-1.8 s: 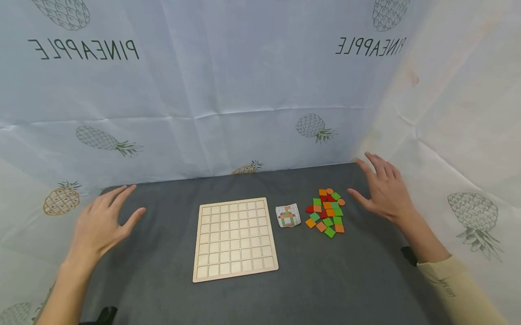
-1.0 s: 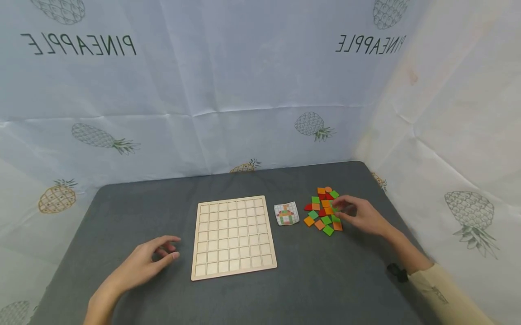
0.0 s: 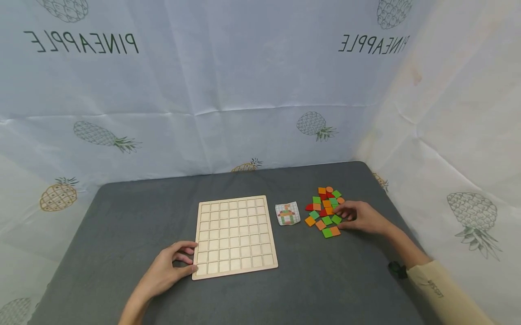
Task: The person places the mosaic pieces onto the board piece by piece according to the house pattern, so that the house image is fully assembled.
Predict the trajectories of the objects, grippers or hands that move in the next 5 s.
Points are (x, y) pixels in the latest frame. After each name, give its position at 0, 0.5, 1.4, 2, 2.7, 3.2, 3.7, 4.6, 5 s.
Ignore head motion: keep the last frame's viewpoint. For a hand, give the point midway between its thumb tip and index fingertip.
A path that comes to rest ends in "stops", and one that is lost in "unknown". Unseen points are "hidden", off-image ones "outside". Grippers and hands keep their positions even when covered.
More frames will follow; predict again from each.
green square mosaic tile: (336, 219) (336, 219) (321, 213) (282, 217) (238, 227) (217, 238) (212, 243) stops
right hand: (338, 223) (337, 223) (323, 217) (281, 221) (237, 232) (214, 244) (209, 248) (229, 232) (261, 211)

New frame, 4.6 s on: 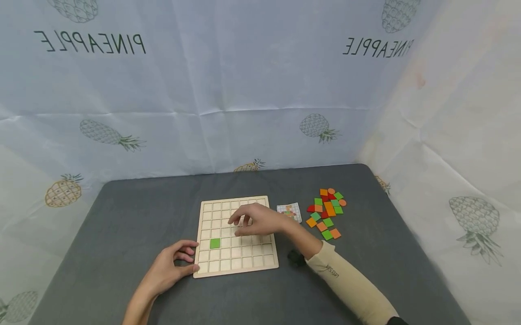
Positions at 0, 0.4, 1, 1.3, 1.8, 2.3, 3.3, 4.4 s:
green square mosaic tile: (318, 201) (318, 201) (318, 201) (318, 201) (318, 201) (319, 201) (295, 201) (235, 219)
right hand: (231, 232) (263, 211) (308, 195) (318, 198) (320, 203) (320, 203) (296, 205) (233, 224)

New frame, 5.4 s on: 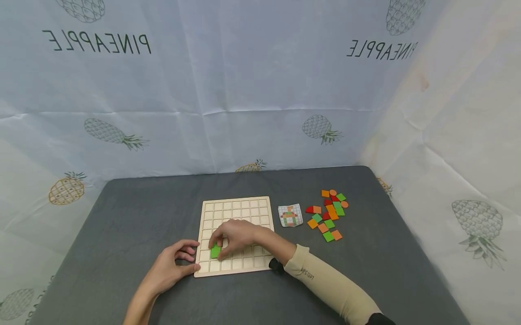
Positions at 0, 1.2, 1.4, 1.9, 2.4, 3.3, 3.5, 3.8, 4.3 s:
green square mosaic tile: (330, 224) (330, 224) (330, 224) (330, 224) (330, 224) (330, 224) (330, 224) (330, 220) (314, 217)
right hand: (212, 257) (244, 230) (261, 222) (301, 215) (327, 226) (330, 227) (330, 227) (330, 225) (313, 221)

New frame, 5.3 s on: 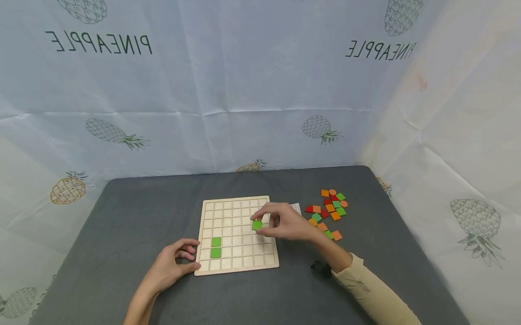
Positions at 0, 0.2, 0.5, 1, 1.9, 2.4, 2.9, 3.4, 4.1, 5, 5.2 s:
green square mosaic tile: (257, 225) (246, 230) (229, 243) (217, 262) stops
right hand: (254, 230) (243, 235) (226, 248) (212, 269) (213, 271) (227, 254) (249, 236) (281, 220) (311, 225) stops

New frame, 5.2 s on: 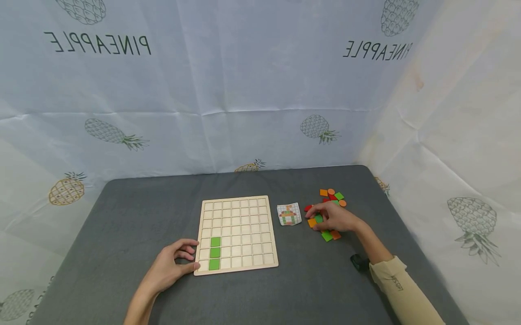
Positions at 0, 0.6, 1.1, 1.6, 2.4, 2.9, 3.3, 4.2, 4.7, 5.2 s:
orange square mosaic tile: (312, 223) (311, 220) (296, 217) (273, 220) (235, 247) (225, 259) (225, 263) stops
right hand: (311, 226) (311, 224) (294, 222) (271, 225) (231, 253) (219, 266) (219, 270) (230, 261) (255, 238) (291, 223)

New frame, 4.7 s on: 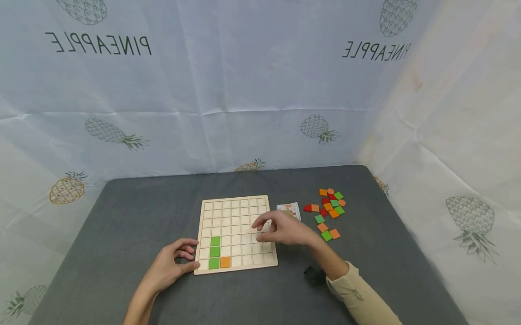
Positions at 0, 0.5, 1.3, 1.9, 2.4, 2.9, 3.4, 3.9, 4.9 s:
orange square mosaic tile: (322, 227) (322, 227) (322, 227) (322, 227) (322, 228) (319, 226) (303, 225) (269, 233) (236, 260)
right hand: (255, 237) (290, 222) (325, 229) (326, 230) (324, 230) (321, 230) (303, 230) (268, 239) (233, 266)

